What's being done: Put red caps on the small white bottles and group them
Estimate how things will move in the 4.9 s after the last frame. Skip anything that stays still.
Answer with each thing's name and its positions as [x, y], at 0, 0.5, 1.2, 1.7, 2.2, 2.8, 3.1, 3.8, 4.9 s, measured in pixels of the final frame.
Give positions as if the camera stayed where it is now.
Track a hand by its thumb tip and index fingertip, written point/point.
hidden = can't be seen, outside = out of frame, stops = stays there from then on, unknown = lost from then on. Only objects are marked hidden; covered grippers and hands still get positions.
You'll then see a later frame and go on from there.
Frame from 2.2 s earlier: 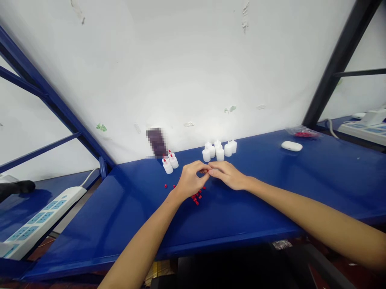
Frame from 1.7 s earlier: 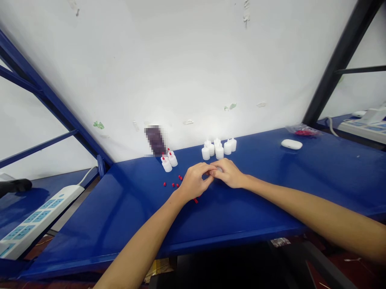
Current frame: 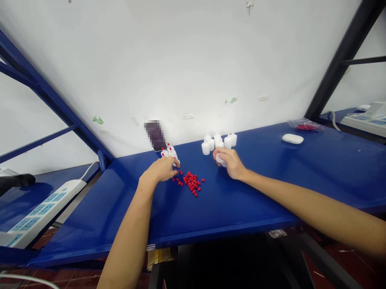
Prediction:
small white bottle: [220, 159] [212, 160] [213, 163] [216, 164] [179, 150] hidden hidden hidden hidden
small red cap: hidden [181, 163] [207, 161] [188, 154] [171, 149] hidden hidden hidden hidden
left hand: [175, 172]/[179, 169] [183, 164]/[183, 164] [208, 163]/[208, 161] [209, 168]/[212, 166] [177, 148]/[176, 150] [172, 150]/[171, 152] [175, 180]/[171, 178] [176, 180]/[171, 181] [211, 168]/[213, 165]
right hand: [218, 154]/[217, 161] [211, 156]/[205, 160] [210, 158]/[210, 167] [207, 164]/[213, 170] [213, 156]/[207, 160] [208, 163]/[203, 160] [208, 164]/[203, 161] [209, 165]/[207, 168] [209, 164]/[216, 173]

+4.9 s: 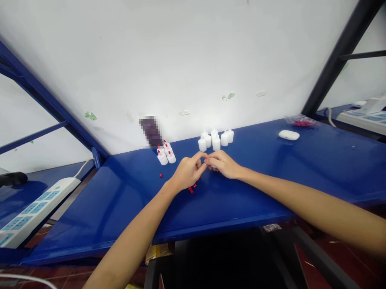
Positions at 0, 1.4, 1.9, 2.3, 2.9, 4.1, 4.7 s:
small white bottle: [211, 164] [168, 148] hidden hidden hidden hidden hidden
small white bottle: hidden [212, 162] [207, 160] [207, 159] [210, 163] [188, 159] [177, 162]
small red cap: hidden hidden [186, 168] [188, 168] [206, 162] hidden hidden
left hand: [207, 164]/[209, 162] [176, 148]/[172, 160] [185, 168]/[186, 169] [188, 168]/[188, 169] [207, 163]/[209, 162] [186, 153]/[191, 149] [179, 157]/[180, 155]
right hand: [205, 161]/[212, 170] [209, 157]/[203, 159] [207, 163]/[199, 162] [207, 161]/[200, 160] [209, 162]/[211, 170] [218, 147]/[213, 143] [216, 136]/[214, 127]

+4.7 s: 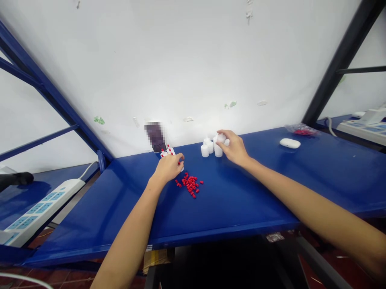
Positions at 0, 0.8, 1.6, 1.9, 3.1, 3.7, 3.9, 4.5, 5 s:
small white bottle: [221, 140] [218, 141] [216, 152] [211, 160] [212, 164] [216, 169] [216, 171] [178, 155] [168, 159]
small white bottle: hidden hidden hidden hidden hidden hidden hidden [219, 166] [226, 159]
small red cap: hidden hidden [165, 179] [165, 180] [208, 159] [209, 163] hidden hidden hidden
left hand: [182, 162]/[183, 160] [177, 165]/[176, 165] [174, 152]/[169, 155] [166, 182]/[159, 181] [208, 160]/[209, 160] [209, 165]/[212, 164] [210, 168]/[213, 167] [179, 155]/[178, 153] [172, 159]/[170, 158]
right hand: [218, 142]/[217, 133] [217, 145]/[214, 135] [214, 155]/[209, 143] [208, 164]/[204, 155] [207, 168]/[205, 170] [209, 160]/[213, 172] [207, 164]/[215, 173] [213, 157]/[211, 168] [225, 154]/[217, 158]

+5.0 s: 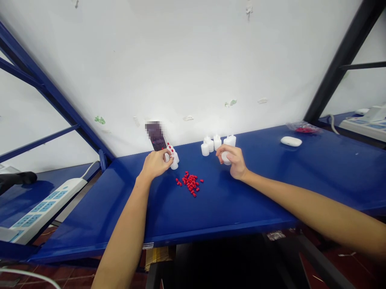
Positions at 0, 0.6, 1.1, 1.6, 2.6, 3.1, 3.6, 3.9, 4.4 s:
small white bottle: [226, 157] [214, 162] [212, 163] [208, 166] [216, 165] [217, 168] [168, 162] [168, 162] hidden
small red cap: hidden [177, 179] [179, 172] [196, 169] hidden hidden hidden hidden hidden
left hand: [173, 158]/[171, 157] [178, 182]/[178, 180] [181, 174]/[179, 174] [196, 169]/[196, 171] [208, 170]/[211, 169] [212, 172]/[214, 171] [168, 152]/[167, 150] [169, 156]/[168, 155] [175, 163]/[179, 161]
right hand: [226, 153]/[218, 157] [209, 156]/[211, 165] [209, 159]/[212, 166] [205, 169]/[204, 167] [205, 167]/[211, 173] [208, 168]/[211, 175] [209, 159]/[206, 161] stops

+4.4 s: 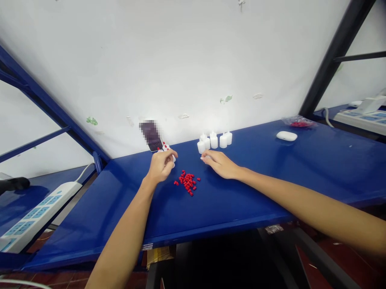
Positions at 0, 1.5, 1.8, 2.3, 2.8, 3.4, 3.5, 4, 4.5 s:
small white bottle: [204, 158] [206, 159] [206, 160] [206, 162] [207, 165] [192, 162] [190, 161] [179, 159] [178, 165]
small red cap: hidden [183, 170] [187, 170] [195, 163] [201, 164] [184, 156] [182, 155] [169, 149] hidden
left hand: [171, 163]/[175, 161] [180, 171]/[185, 171] [182, 171]/[189, 169] [194, 166]/[195, 165] [201, 168]/[201, 166] [205, 168]/[208, 165] [206, 167]/[209, 165] [180, 158]/[177, 159] [185, 164]/[186, 164]
right hand: [204, 158]/[203, 161] [204, 161]/[201, 161] [206, 162]/[203, 163] [205, 164]/[203, 167] [205, 167]/[206, 169] [205, 164]/[212, 173] [205, 164]/[212, 172] [205, 159]/[207, 166] [205, 159]/[219, 160]

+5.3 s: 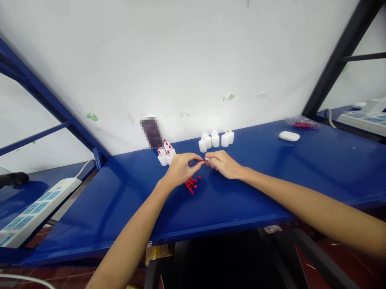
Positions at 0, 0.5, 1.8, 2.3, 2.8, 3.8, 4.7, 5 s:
small white bottle: [209, 162] hidden [187, 152] [177, 155] [172, 155] hidden hidden hidden
small white bottle: hidden hidden hidden [212, 141] [202, 136] [200, 142] [212, 157] [204, 157]
small red cap: hidden hidden hidden hidden hidden [183, 157] [196, 154] [198, 150]
left hand: [203, 163]/[203, 163] [207, 166]/[207, 167] [184, 153]/[189, 150] [175, 153]/[177, 152] [177, 152]/[179, 152] [181, 160]/[184, 161] [197, 156]/[196, 156] [199, 154]/[199, 152]
right hand: [208, 159]/[212, 167] [208, 165]/[211, 170] [211, 158]/[205, 156] [209, 147]/[206, 139] [199, 140]/[195, 134] [197, 146]/[194, 140] [207, 157]/[204, 155] [202, 163]/[199, 159]

